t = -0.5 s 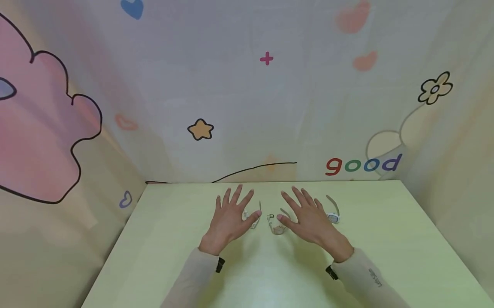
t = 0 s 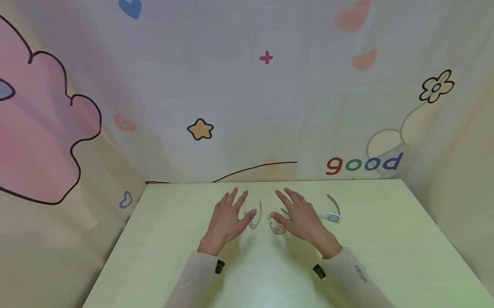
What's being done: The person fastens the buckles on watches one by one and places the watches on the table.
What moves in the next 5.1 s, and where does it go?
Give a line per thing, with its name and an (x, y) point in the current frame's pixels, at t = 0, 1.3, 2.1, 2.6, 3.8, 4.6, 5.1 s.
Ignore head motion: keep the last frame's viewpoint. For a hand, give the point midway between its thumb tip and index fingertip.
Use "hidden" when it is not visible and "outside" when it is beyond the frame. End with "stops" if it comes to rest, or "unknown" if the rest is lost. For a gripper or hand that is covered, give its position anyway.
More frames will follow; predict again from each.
left hand: (254, 198) (246, 200) (247, 203) (248, 206) (248, 207) (247, 196) (249, 191)
right hand: (275, 199) (265, 205) (263, 206) (263, 206) (266, 204) (264, 199) (261, 195)

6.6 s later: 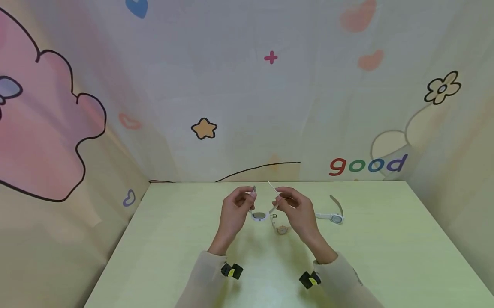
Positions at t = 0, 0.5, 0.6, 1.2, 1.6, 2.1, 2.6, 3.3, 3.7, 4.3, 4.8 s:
left hand: (258, 190) (260, 192) (260, 192) (263, 196) (264, 197) (262, 196) (263, 199) (265, 201) (264, 201) (267, 203) (267, 198)
right hand: (276, 192) (278, 196) (278, 198) (273, 200) (272, 202) (270, 206) (270, 208) (272, 210) stops

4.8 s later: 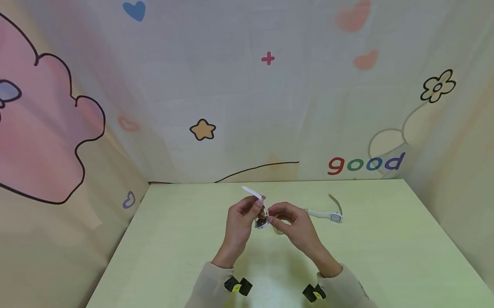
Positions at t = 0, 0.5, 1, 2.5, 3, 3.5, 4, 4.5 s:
left hand: (266, 197) (269, 203) (269, 205) stops
right hand: (269, 211) (272, 210) (274, 208) (274, 206) (278, 202) (276, 205) (276, 207) (273, 209)

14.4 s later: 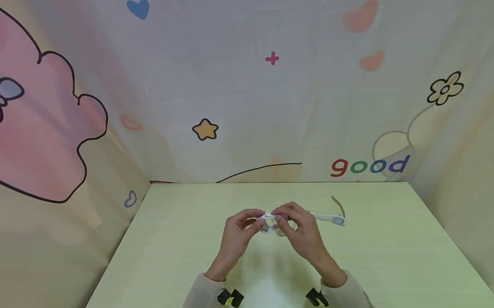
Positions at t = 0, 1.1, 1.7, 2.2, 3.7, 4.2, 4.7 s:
white wristwatch: (269, 222) (270, 222) (270, 220) (269, 218) (259, 213) (253, 211) (245, 215)
left hand: (267, 213) (270, 211) (267, 211) (267, 209) (256, 204) (250, 204) (243, 206)
right hand: (275, 212) (275, 211) (276, 208) (277, 207) (267, 202) (262, 201) (254, 205)

